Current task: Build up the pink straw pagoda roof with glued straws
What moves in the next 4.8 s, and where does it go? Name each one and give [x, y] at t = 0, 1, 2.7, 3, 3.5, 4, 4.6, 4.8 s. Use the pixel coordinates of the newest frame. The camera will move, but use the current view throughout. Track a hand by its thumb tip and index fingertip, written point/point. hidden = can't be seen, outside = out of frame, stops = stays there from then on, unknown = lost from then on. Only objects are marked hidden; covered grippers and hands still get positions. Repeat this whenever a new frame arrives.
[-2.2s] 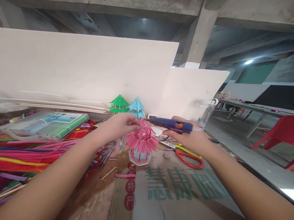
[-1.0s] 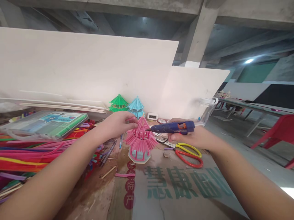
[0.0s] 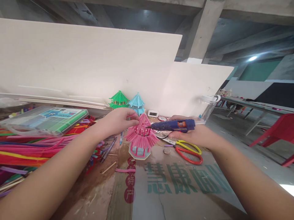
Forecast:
blue hot glue gun: [175, 126] [175, 127] [176, 114] [164, 121] stops
red and yellow handled scissors: [182, 149] [182, 149] [182, 149] [182, 149] [182, 149] [181, 148] [183, 129] [177, 135]
left hand: [139, 122]/[136, 124] [139, 121]/[136, 124] [139, 121]/[136, 124] [139, 121]/[135, 124] [134, 117]/[130, 119] [137, 134]/[137, 128] [141, 134]/[138, 131] [142, 134]/[139, 131]
right hand: [168, 136]/[164, 125] [168, 138]/[164, 128] [173, 118]/[172, 119] [162, 126]/[164, 126] [184, 137]/[180, 133] [188, 150]/[172, 140] [177, 133]/[179, 125] [171, 137]/[172, 129]

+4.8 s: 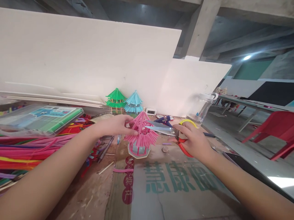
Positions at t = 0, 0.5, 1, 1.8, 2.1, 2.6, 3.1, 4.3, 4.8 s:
blue hot glue gun: [164, 120] [164, 120] [164, 120] [164, 120] [164, 120] [164, 120] [164, 120] [171, 109] [190, 117]
red and yellow handled scissors: [177, 134] [176, 134] [177, 133] [178, 132] [178, 131] [183, 130] [178, 139] [178, 145] [178, 145]
pink straw pagoda: [141, 135] [142, 135] [145, 136] [148, 137] [148, 137] [148, 137] [142, 137] stops
left hand: [139, 133]/[137, 129] [141, 133]/[136, 129] [145, 131]/[139, 132] [146, 131]/[143, 131] [147, 130]/[143, 132] [146, 130]/[142, 131] [136, 133]/[135, 129] [139, 133]/[136, 129] [137, 132]/[134, 130]
right hand: [170, 136]/[170, 128] [170, 136]/[171, 129] [170, 135]/[171, 128] [169, 134]/[170, 128] [169, 134]/[170, 128] [170, 134]/[172, 126] [170, 142]/[167, 132] [165, 115]/[164, 118] [171, 123]/[172, 127]

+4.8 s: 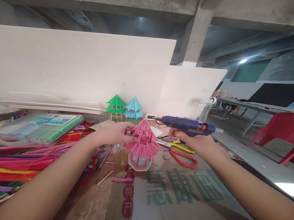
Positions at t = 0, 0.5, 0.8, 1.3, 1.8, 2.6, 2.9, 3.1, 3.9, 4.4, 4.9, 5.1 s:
blue hot glue gun: [187, 126] [180, 130] [181, 130] [178, 131] [178, 131] [180, 131] [175, 134] [175, 135] stops
right hand: [171, 130]/[172, 134] [168, 136]/[169, 135] [168, 135]/[169, 129] [166, 135]/[167, 128] [166, 135]/[165, 128] [167, 137]/[168, 135] [167, 140]/[167, 139] [168, 141]/[166, 135] [165, 142]/[164, 131] stops

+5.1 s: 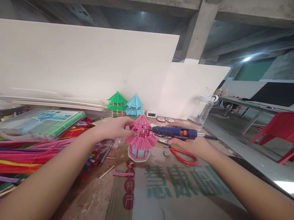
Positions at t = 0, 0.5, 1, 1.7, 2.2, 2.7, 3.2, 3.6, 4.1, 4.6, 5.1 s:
blue hot glue gun: [175, 132] [175, 132] [174, 138] [165, 115] [164, 124] stops
short pink straw piece: hidden hidden hidden [118, 107] [119, 116] [134, 119] [150, 123] [151, 125] [151, 126] [151, 126] [149, 123]
left hand: [138, 133]/[137, 131] [137, 133]/[137, 130] [137, 133]/[136, 131] [121, 98]/[119, 107] [132, 99]/[127, 104] [142, 108]/[139, 109] [149, 111]/[146, 117] [151, 111]/[146, 118] [152, 113]/[148, 118] [151, 114]/[148, 118] [142, 119]/[142, 116]
right hand: [165, 139]/[163, 128] [165, 138]/[164, 127] [166, 143]/[167, 139] [162, 120]/[162, 119] [164, 129]/[165, 127] [190, 103]/[188, 103] [151, 129]/[156, 141] [155, 133]/[157, 144] [152, 135]/[157, 146] [153, 133]/[161, 145] [152, 130]/[162, 142]

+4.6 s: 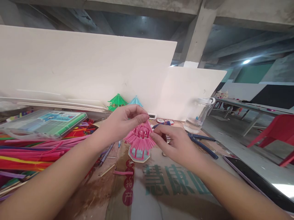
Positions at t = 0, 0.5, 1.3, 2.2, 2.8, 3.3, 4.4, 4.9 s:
left hand: [149, 115]/[147, 120] [142, 120]/[142, 117] [145, 124]/[143, 126] [145, 124]/[145, 121] [143, 119]/[145, 114] stops
right hand: [152, 133]/[159, 145] [151, 131]/[161, 142] [150, 134]/[157, 146] [151, 131]/[162, 140] [151, 128]/[162, 138] [149, 131]/[159, 141] [148, 137]/[153, 146] [148, 137]/[153, 144]

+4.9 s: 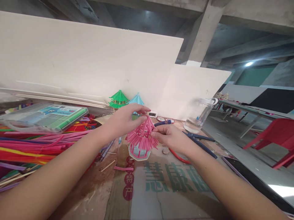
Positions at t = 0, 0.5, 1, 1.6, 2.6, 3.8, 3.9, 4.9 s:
left hand: [146, 117]/[149, 112] [146, 116]/[149, 109] [139, 137]/[144, 118] [135, 136]/[139, 121] [144, 125]/[146, 121] [144, 128]/[143, 127] [144, 126]/[144, 124] [148, 119]/[145, 122]
right hand: [150, 134]/[155, 142] [152, 130]/[158, 140] [156, 134]/[149, 128] [151, 140]/[149, 139] [150, 133]/[149, 137] [147, 135]/[152, 144] stops

